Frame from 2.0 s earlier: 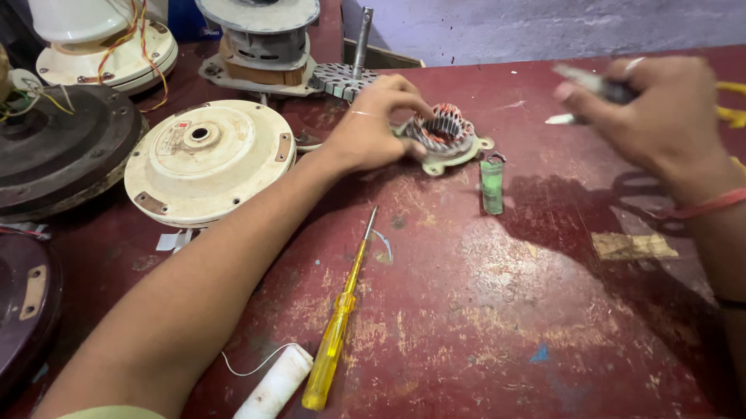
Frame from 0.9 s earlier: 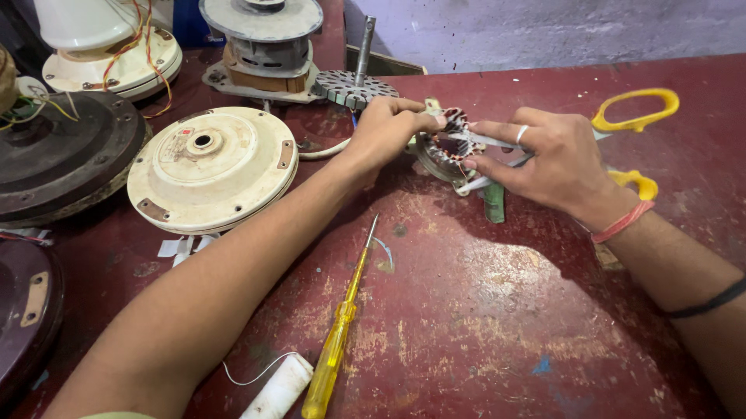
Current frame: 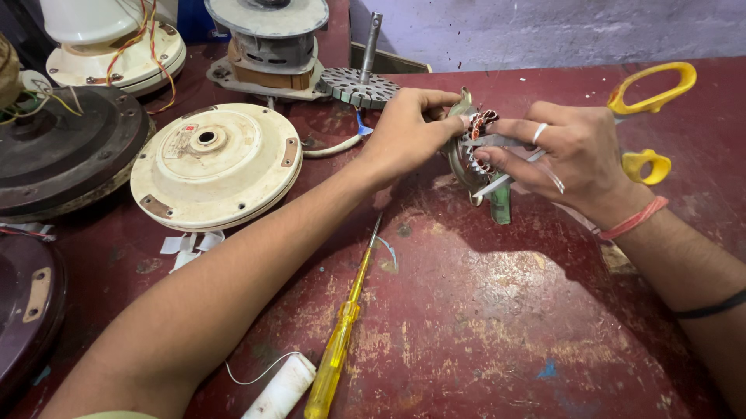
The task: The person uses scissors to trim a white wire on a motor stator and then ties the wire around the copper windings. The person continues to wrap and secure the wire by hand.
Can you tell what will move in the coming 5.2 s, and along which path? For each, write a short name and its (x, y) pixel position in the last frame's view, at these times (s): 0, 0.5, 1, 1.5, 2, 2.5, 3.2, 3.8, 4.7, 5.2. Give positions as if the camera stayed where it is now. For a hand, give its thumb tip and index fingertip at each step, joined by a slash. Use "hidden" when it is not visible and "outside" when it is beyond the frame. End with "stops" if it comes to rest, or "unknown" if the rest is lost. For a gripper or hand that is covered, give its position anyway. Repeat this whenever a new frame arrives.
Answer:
motor stator with copper windings: (473, 144) (478, 142) (477, 131) (467, 129) (470, 131) (455, 120) (459, 124) (460, 116) (441, 102) (445, 143)
yellow-handled scissors: (589, 140) (583, 142) (630, 127) (656, 129) (603, 131) outside (579, 163) (583, 165) outside (684, 113)
left hand: (461, 122)/(460, 100) (475, 111)/(488, 96) (480, 103)/(485, 122) (481, 101)/(481, 119) (487, 104)/(492, 124) (460, 79)/(463, 97) (465, 113)/(459, 80) (482, 131)/(454, 69) (451, 88)/(447, 62) (470, 121)/(477, 128)
right hand: (481, 159)/(497, 134) (486, 154)/(506, 133) (540, 142)/(547, 126) (538, 145)/(564, 118) (478, 162)/(507, 133) (686, 62)/(678, 60) (497, 139)/(521, 151) (505, 127)/(515, 142) outside/(742, 55) (538, 149)/(596, 104)

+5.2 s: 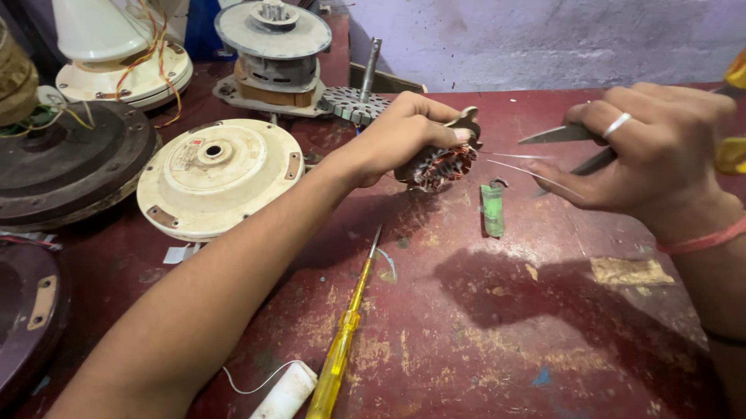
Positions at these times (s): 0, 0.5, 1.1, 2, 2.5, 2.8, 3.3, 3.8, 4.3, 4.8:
motor stator with copper windings: (443, 157) (448, 170) (449, 173) (435, 102) (467, 117) (450, 112) (421, 165) (423, 175) (424, 176) (422, 169)
yellow-handled scissors: (659, 134) (612, 130) (606, 129) (581, 173) (568, 179) (620, 143) (657, 125) (579, 123) (594, 124) (618, 162)
left hand: (466, 137)/(472, 144) (477, 158)/(491, 150) (475, 165)/(494, 149) (456, 92)/(435, 63) (492, 118)/(472, 83) (472, 111)/(458, 81) (445, 145)/(454, 142) (455, 163)/(466, 155) (458, 168)/(472, 159) (451, 153)/(459, 150)
right hand: (530, 164)/(581, 124) (476, 195)/(517, 160) (480, 194)/(516, 169) (505, 139)/(534, 176) (509, 124)/(537, 179) (587, 95)/(594, 149) (581, 136)/(624, 125) (461, 188)/(495, 158) (466, 191)/(507, 166) (516, 214)/(563, 177)

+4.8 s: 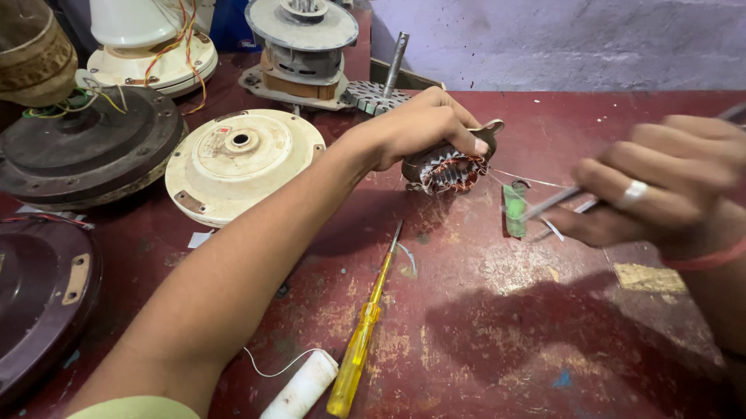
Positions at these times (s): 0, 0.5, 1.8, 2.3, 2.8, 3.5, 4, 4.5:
motor stator with copper windings: (449, 164) (451, 168) (445, 139) (454, 142) (450, 145) (454, 164) (450, 165) (449, 155)
yellow-handled scissors: (659, 163) (670, 136) (650, 172) (561, 173) (595, 158) (651, 122) (631, 127) (671, 143)
left hand: (480, 149)/(488, 146) (485, 156)/(494, 151) (462, 106)/(456, 122) (473, 108)/(467, 115) (468, 109)/(461, 125) (480, 146)/(493, 154) (483, 148)/(496, 153) (475, 130)/(479, 140)
right hand: (546, 213)/(597, 177) (534, 174)/(589, 152) (561, 133)/(584, 166) (490, 124)/(523, 167) (547, 97)/(567, 154) (510, 178)/(564, 148) (495, 179)/(546, 161) (559, 168)/(606, 146)

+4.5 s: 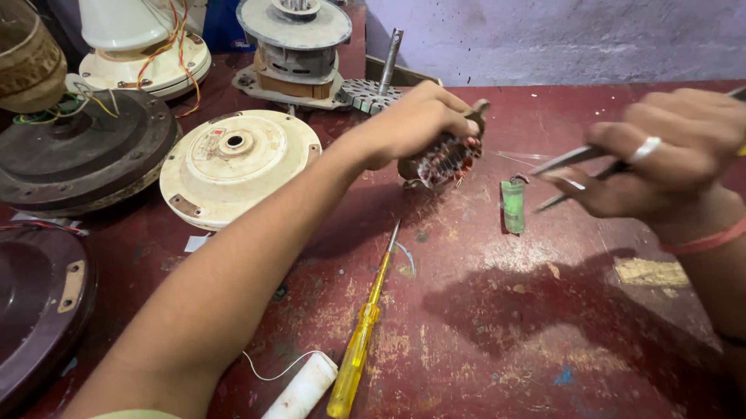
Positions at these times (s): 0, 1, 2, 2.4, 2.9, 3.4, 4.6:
motor stator with copper windings: (445, 155) (489, 100) (463, 117) (495, 156) (494, 158) (480, 158) (454, 192)
yellow-handled scissors: (664, 140) (594, 167) (737, 107) (612, 145) (618, 155) outside (635, 133)
left hand: (470, 130)/(475, 139) (508, 90)/(486, 51) (461, 80)/(475, 83) (499, 114)/(510, 123) (498, 116)/(509, 129) (493, 111)/(502, 127) (475, 149)/(476, 161)
right hand: (554, 166)/(600, 143) (527, 116)/(553, 173) (678, 56)/(682, 116) (524, 131)/(564, 162) (551, 105)/(576, 160) (694, 48)/(684, 108) (569, 129)/(591, 144)

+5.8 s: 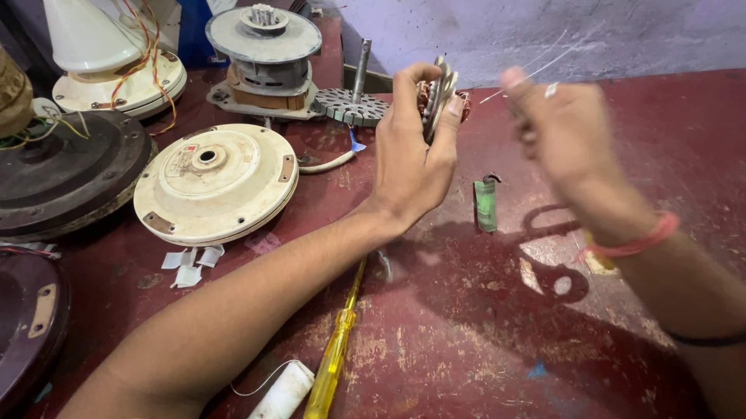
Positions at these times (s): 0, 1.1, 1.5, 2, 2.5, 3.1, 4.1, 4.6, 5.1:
motor stator with copper windings: (443, 105) (430, 188) (426, 183) (438, 186) (438, 185) (430, 188) stops
yellow-handled scissors: (559, 134) (618, 176) (614, 185) stops
left hand: (452, 98)/(438, 76) (413, 135)/(398, 159) (414, 140)/(417, 132) (421, 145)/(426, 139) (429, 139)/(429, 138) (429, 145)/(430, 142) (429, 151)/(430, 147) (436, 152)/(436, 150) (435, 153)/(437, 152)
right hand: (515, 81)/(527, 136) (546, 162)/(570, 154) (470, 153)/(477, 147) (459, 154)/(459, 148) (449, 150)/(443, 133) (444, 156)/(436, 139) (439, 159)/(437, 143) (447, 163)/(448, 152) (446, 168)/(441, 148)

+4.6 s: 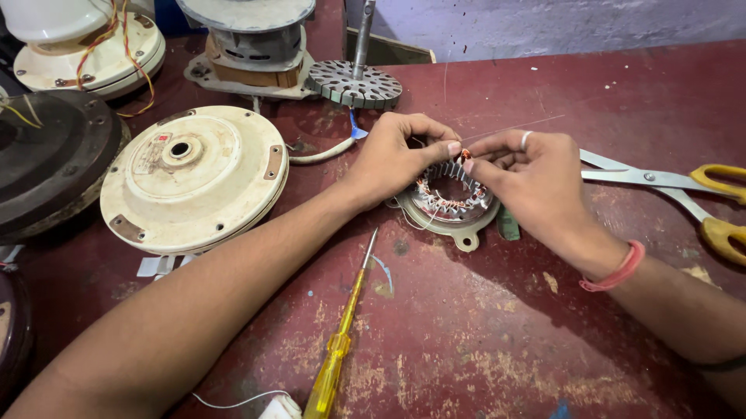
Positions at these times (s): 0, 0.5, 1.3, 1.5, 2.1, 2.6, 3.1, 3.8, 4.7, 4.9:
right hand: (469, 162)/(470, 147) (467, 167)/(463, 144) (498, 140)/(447, 143) (500, 133)/(441, 136) (458, 155)/(476, 134) (490, 130)/(493, 117) (506, 171)/(516, 161) (478, 141)/(458, 134) (459, 151)/(466, 131) (448, 143)/(476, 132)

